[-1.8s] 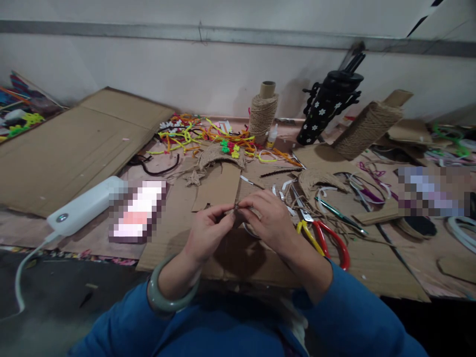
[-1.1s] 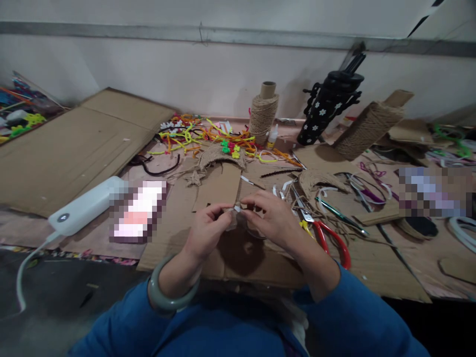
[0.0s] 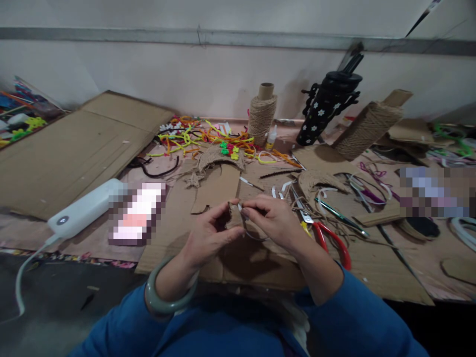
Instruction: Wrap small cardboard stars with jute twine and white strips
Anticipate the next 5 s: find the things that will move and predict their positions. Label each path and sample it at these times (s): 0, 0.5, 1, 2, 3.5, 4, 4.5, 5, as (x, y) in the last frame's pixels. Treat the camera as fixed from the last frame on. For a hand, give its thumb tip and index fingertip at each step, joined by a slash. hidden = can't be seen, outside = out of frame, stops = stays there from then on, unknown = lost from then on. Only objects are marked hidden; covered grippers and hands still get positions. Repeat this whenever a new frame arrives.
small cardboard star: (235, 211) (235, 211) (235, 212) (235, 212) (237, 213) (237, 212) (212, 199) (230, 209)
left hand: (245, 230)/(242, 203) (245, 229)/(242, 204) (245, 228)/(242, 203) (246, 229)/(242, 203) (245, 228)/(241, 202) (244, 225)/(238, 199) (216, 201)/(208, 189) (232, 213)/(225, 197)
right hand: (245, 209)/(238, 213) (243, 211)/(237, 211) (242, 210)/(237, 211) (245, 207)/(238, 207) (248, 210)/(243, 212) (250, 205)/(249, 210) (243, 215)/(245, 220) (244, 209)/(241, 200)

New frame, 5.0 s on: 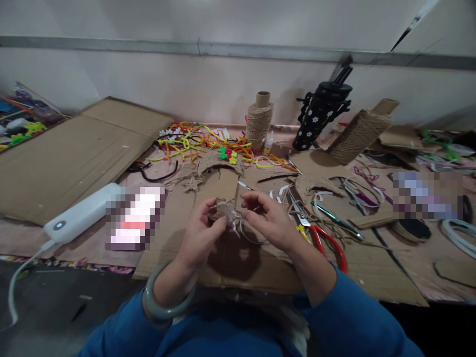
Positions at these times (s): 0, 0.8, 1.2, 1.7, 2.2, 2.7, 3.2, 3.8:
small cardboard star: (228, 212) (230, 214) (228, 212) (224, 216) (223, 216) (229, 205) (241, 218) (234, 213)
left hand: (230, 216)/(224, 201) (232, 222)/(228, 204) (227, 220)/(222, 201) (221, 211)/(217, 211) (210, 205)/(214, 205) (229, 217)/(229, 219) (236, 226)/(235, 226) (221, 211)/(223, 214)
right hand: (243, 212)/(239, 204) (239, 211)/(237, 218) (236, 219)/(237, 225) (234, 220)/(233, 227) (239, 223)/(236, 223) (243, 205)/(241, 211) (246, 205)/(245, 210) (246, 205)/(247, 209)

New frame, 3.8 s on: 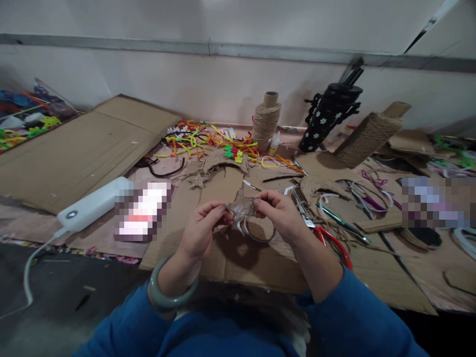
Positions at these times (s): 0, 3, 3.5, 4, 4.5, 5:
small cardboard star: (240, 209) (228, 201) (234, 208) (240, 217) (250, 224) (248, 230)
left hand: (228, 207)/(229, 210) (231, 208)/(229, 210) (236, 212)/(234, 215) (240, 220)/(238, 221) (242, 220)/(242, 225) (238, 219)/(235, 229)

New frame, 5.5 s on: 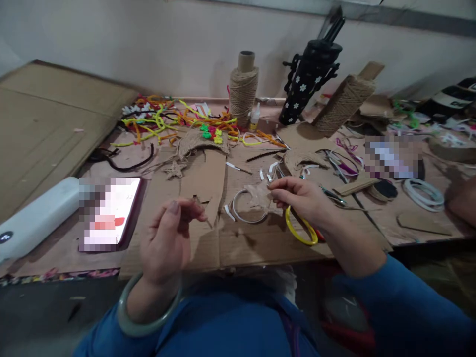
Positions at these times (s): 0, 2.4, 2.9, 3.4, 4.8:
small cardboard star: (260, 196) (216, 223) (212, 223) (211, 222) (205, 221)
left hand: (178, 202)/(191, 206) (193, 231)/(198, 232) (193, 229)/(198, 231) (195, 228)/(201, 231) (195, 227)/(194, 212)
right hand: (269, 193)/(269, 191) (254, 355)/outside (224, 237)/(213, 212) (225, 232)/(214, 216) (223, 227)/(215, 212)

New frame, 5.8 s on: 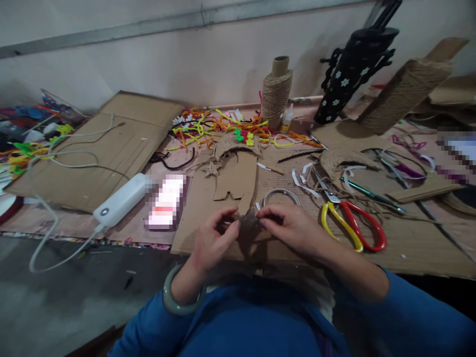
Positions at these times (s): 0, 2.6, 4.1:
white charging cable: (33, 268) hidden outside
right hand: (264, 219)/(256, 222) (115, 237)/(125, 231) (167, 220)/(159, 233)

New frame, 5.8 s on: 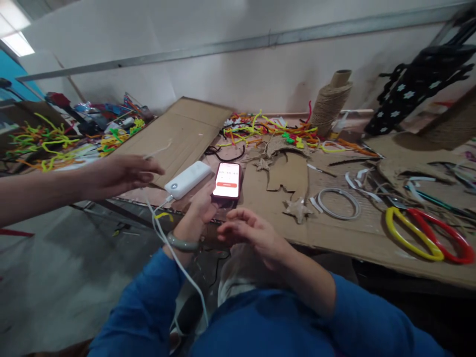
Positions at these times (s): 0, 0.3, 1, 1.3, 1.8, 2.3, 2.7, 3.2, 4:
smartphone with lit screen: hidden (227, 183) (228, 181) (237, 182) (244, 183) (245, 185) (247, 185) (245, 182) (243, 193)
right hand: (228, 223)/(228, 220) (252, 231)/(251, 234) (260, 219)/(253, 222) (259, 196)/(252, 190) (262, 202)/(253, 189) (266, 203)/(258, 191) (268, 201)/(259, 192) (265, 200)/(256, 191) (255, 200)/(248, 195)

